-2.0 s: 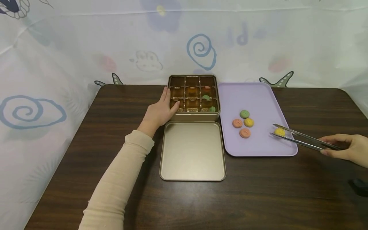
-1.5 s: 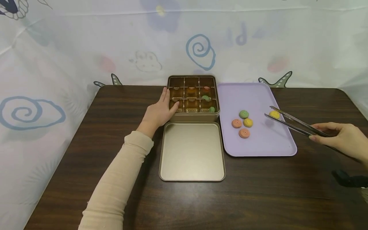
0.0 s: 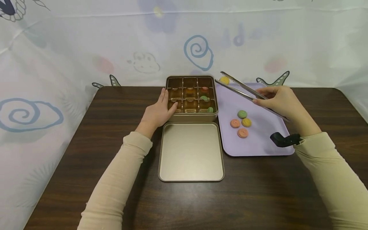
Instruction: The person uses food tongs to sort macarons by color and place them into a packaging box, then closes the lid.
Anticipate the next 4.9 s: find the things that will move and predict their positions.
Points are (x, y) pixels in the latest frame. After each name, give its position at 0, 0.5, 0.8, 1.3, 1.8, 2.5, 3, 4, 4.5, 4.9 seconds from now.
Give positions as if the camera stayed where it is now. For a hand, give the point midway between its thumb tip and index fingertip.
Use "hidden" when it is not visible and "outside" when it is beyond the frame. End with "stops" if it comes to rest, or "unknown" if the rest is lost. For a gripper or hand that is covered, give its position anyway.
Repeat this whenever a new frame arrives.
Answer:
metal food tongs: (250, 95) (226, 95) (218, 98) (217, 97) (229, 96) (259, 109) (270, 118) (273, 123) stops
yellow macaron: (224, 80) (202, 85) (194, 89) (190, 100) stops
right hand: (249, 98) (226, 98) (217, 100) (218, 100) (231, 101) (260, 112) (271, 120) (273, 126) stops

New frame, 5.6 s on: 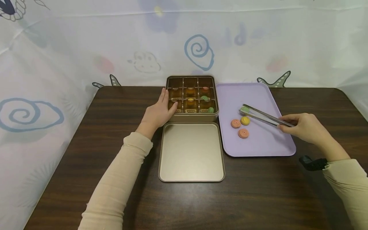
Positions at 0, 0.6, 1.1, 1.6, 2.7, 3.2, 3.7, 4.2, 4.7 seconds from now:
metal food tongs: (275, 121) (273, 109) (252, 108) (230, 111) (226, 116) (231, 116) (256, 116) (271, 125) (276, 129)
green macaron: (244, 111) (247, 93) (224, 93) (203, 99) (193, 111) stops
right hand: (274, 124) (274, 114) (253, 113) (232, 115) (225, 121) (234, 121) (256, 121) (273, 128) (278, 132)

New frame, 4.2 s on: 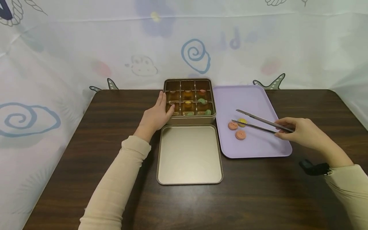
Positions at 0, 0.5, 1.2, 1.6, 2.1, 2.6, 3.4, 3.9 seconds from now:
metal food tongs: (267, 126) (272, 130) (273, 131) (274, 132) (273, 130) (270, 114) (244, 94) (221, 93)
yellow macaron: (242, 123) (242, 123) (242, 123) (242, 122) (242, 119) (242, 98) (218, 78) (195, 78)
right hand: (269, 129) (275, 133) (276, 135) (275, 136) (275, 135) (272, 119) (246, 100) (223, 97)

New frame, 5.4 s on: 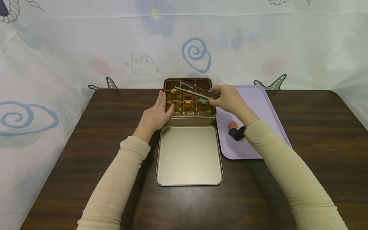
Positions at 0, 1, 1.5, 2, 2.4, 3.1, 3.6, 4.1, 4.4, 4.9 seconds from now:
metal food tongs: (205, 94) (245, 104) (257, 120) (261, 129) (264, 131) (263, 131) (263, 129) (266, 130) (268, 125) (267, 113)
pink macaron: (233, 125) (233, 125) (233, 125) (233, 125) (233, 125) (233, 126) (234, 123) (235, 122) (237, 116) (239, 99)
right hand: (205, 96) (244, 108) (261, 123) (265, 131) (267, 134) (266, 134) (266, 132) (268, 133) (270, 129) (270, 119)

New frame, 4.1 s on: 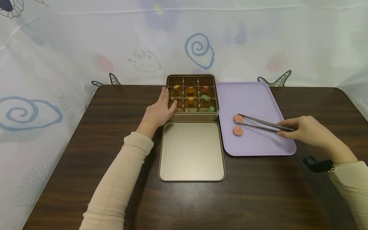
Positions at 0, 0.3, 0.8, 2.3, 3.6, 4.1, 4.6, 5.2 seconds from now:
metal food tongs: (269, 127) (271, 122) (271, 110) (213, 100) (223, 101) (247, 108) (261, 122) (268, 132)
pink macaron: (238, 119) (240, 113) (243, 95) (186, 87) (175, 100) stops
right hand: (272, 130) (273, 126) (273, 115) (216, 103) (223, 104) (248, 112) (266, 125) (273, 136)

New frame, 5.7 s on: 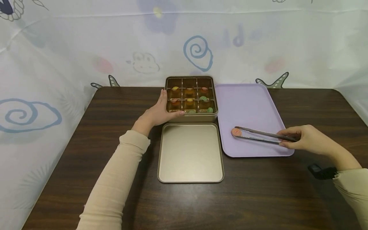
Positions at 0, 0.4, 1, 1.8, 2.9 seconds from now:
metal food tongs: (269, 137) (269, 138) (273, 131) (273, 114) (235, 105)
pink macaron: (236, 132) (237, 132) (242, 124) (243, 101) (204, 94)
right hand: (274, 141) (274, 141) (278, 135) (278, 120) (238, 109)

